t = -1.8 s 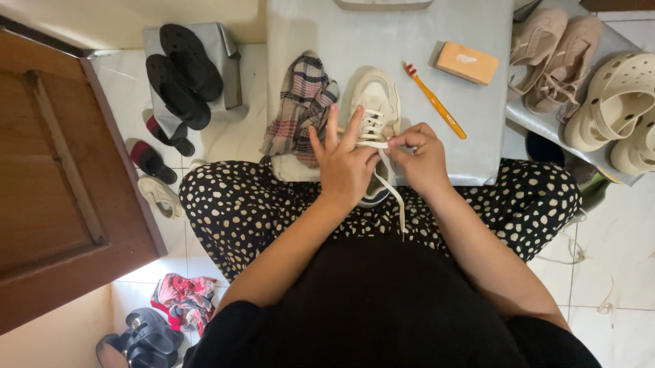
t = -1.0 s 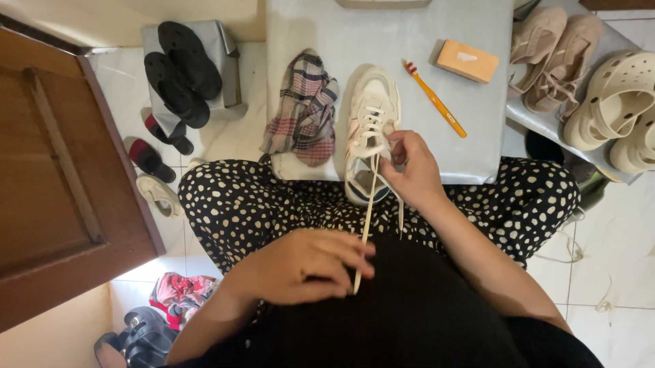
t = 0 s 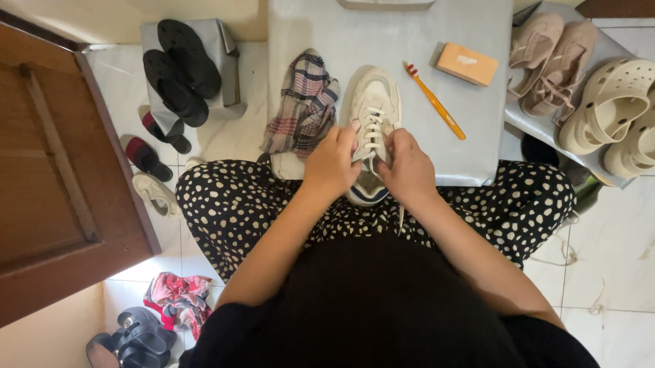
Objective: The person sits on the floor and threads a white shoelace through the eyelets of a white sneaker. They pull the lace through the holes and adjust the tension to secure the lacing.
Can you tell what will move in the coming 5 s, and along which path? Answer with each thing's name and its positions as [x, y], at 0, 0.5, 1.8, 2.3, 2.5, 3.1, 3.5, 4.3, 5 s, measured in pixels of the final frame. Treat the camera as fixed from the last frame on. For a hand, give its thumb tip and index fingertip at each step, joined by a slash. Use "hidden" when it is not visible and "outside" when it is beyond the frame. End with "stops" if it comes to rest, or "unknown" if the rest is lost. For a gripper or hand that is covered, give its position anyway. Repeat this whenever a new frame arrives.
white sneaker: [372, 135] [373, 140] [392, 126] [404, 99] [386, 97] [369, 62] [354, 74] [380, 95] [381, 109]
white shoelace: [372, 138] [373, 150] [394, 158] [391, 139] [382, 137] [357, 105] [364, 106] [376, 115] [408, 128]
left hand: [355, 167]/[348, 151] [347, 170]/[343, 159] [379, 219]/[379, 205] [361, 152]/[362, 157] [352, 144]/[367, 126] [315, 107]/[353, 81] [318, 116]/[366, 95] [337, 116]/[371, 98] [358, 124]/[372, 115]
right hand: [381, 165]/[392, 150] [396, 171]/[402, 162] [398, 178]/[420, 170] [391, 164]/[412, 160] [381, 161]/[405, 157] [373, 164]/[384, 146] [366, 156]/[364, 175] [383, 164]/[382, 156] [463, 97]/[482, 98]

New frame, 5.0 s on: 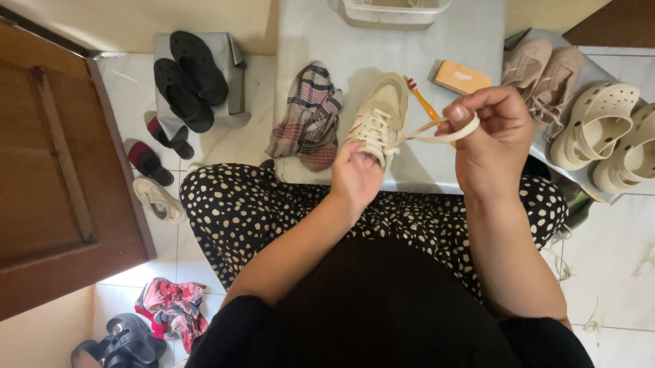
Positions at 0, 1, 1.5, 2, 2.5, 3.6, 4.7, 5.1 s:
white sneaker: [379, 121] [376, 144] [377, 145] [378, 147] [374, 148] [381, 137] [380, 137] [381, 142]
white shoelace: [404, 136] [370, 138] [370, 140] [376, 147] [380, 143] [390, 144] [390, 146] [385, 142]
left hand: [357, 134]/[370, 126] [354, 120]/[363, 120] [356, 140]/[358, 130] [381, 141]/[389, 127] [371, 118]/[382, 103] [387, 172]/[385, 150] [384, 181]/[383, 148] [377, 154]/[377, 149]
right hand: [454, 107]/[472, 108] [394, 161]/[401, 153] [386, 182]/[397, 166] [377, 188]/[378, 182] [407, 139]/[389, 116] [403, 166]/[410, 162] [409, 182]/[410, 146] [394, 169]/[387, 141]

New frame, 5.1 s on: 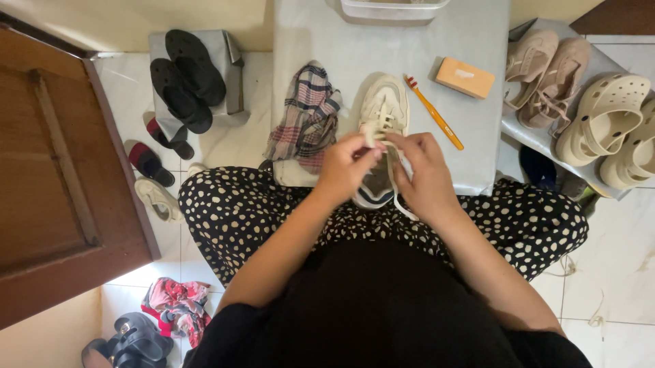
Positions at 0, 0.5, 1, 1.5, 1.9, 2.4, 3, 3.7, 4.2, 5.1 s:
white shoelace: [385, 138] [375, 146] [375, 151] [375, 154] [378, 164] [383, 149] [392, 136] [376, 140] [359, 139] [380, 135]
left hand: [376, 151]/[377, 144] [286, 131]/[296, 147] [282, 148]/[286, 168] [281, 173]/[287, 197] [362, 220]/[383, 215] [379, 149]/[386, 128] [382, 146]/[381, 145] [310, 117]/[321, 124] [298, 130]/[261, 107] [363, 163]/[358, 154]
right hand: [395, 166]/[387, 137] [400, 178]/[405, 172] [427, 173]/[429, 169] [425, 188]/[427, 183] [422, 203]/[410, 199] [394, 141]/[397, 136] [428, 137]/[420, 116] [458, 140]/[445, 109] [381, 148]/[376, 130] [458, 117]/[452, 96]

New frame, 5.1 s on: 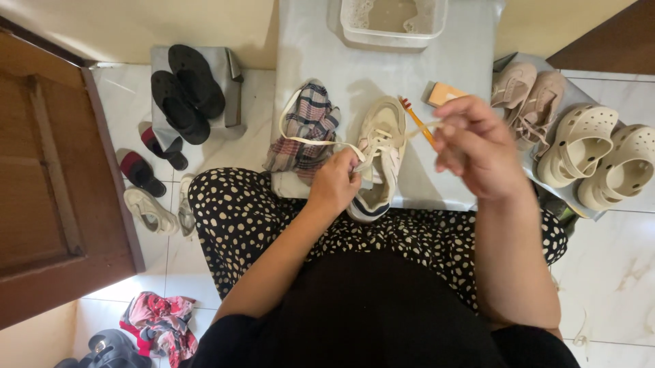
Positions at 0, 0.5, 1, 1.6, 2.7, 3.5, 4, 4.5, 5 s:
white shoelace: [377, 146] [363, 150] [360, 144] [376, 151] [366, 150] [376, 152] [358, 142] [360, 146] [353, 151]
left hand: [357, 176]/[353, 167] [331, 137]/[331, 136] [366, 168]/[359, 151] [363, 171]/[357, 149] [366, 173]/[365, 150] [364, 176]/[363, 153] [404, 159]/[392, 138] [303, 106]/[306, 107] [364, 181]/[363, 165]
right hand: [446, 131]/[441, 112] [400, 155]/[393, 135] [375, 176]/[378, 160] [464, 133]/[462, 154] [385, 158]/[390, 154] [438, 133]/[425, 142] [408, 168]/[383, 157] [408, 161]/[397, 156] [384, 172]/[392, 151]

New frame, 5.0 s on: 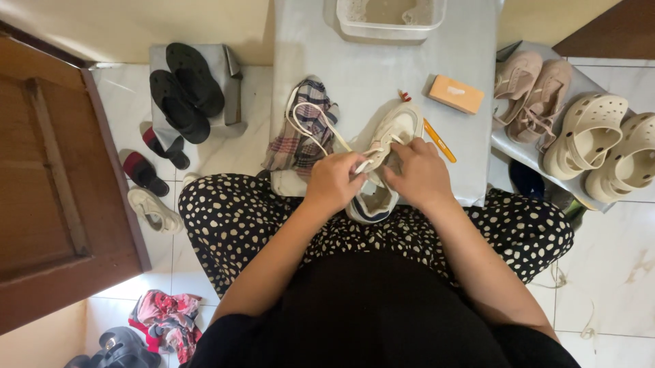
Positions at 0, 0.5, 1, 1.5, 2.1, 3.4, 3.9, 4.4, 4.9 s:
white shoelace: [353, 149] [363, 152] [368, 146] [384, 151] [391, 149] [380, 181] [375, 181] [375, 178] [375, 176]
left hand: [365, 180]/[363, 163] [367, 174]/[360, 161] [368, 172]/[358, 160] [364, 172]/[353, 167] [360, 172]/[353, 169] [370, 186]/[367, 163] [369, 172]/[358, 163] [366, 158]/[360, 161] [368, 167]/[364, 162]
right hand: [385, 171]/[393, 149] [389, 172]/[388, 156] [401, 149]/[409, 161] [438, 143]/[425, 163] [486, 146]/[454, 153] [399, 146]/[399, 148] [395, 152]/[399, 145] [387, 156]/[387, 150] [380, 151]/[384, 152]

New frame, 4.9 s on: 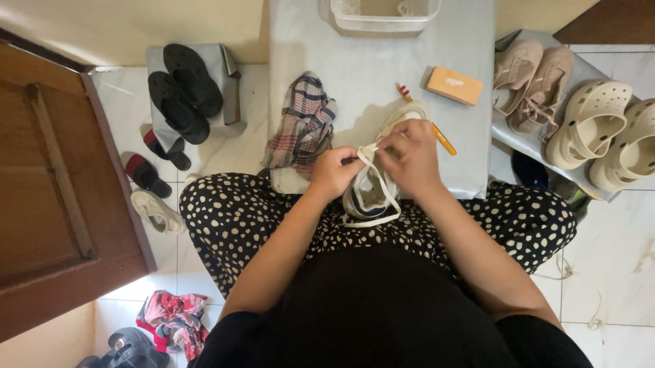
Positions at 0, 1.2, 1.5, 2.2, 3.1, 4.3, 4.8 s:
white shoelace: [375, 172] [377, 152] [370, 157] [409, 157] [393, 153] [377, 170] [379, 156]
left hand: [368, 164]/[363, 158] [363, 162]/[361, 162] [365, 163]/[362, 161] [373, 162]/[368, 155] [380, 141]/[379, 139] [395, 140]/[390, 145] [382, 105]/[389, 76]
right hand: [379, 147]/[383, 148] [421, 135]/[426, 117] [376, 150]/[380, 151] [458, 184]/[454, 183] [401, 191]/[406, 155] [386, 174]/[399, 146] [385, 172]/[399, 144]

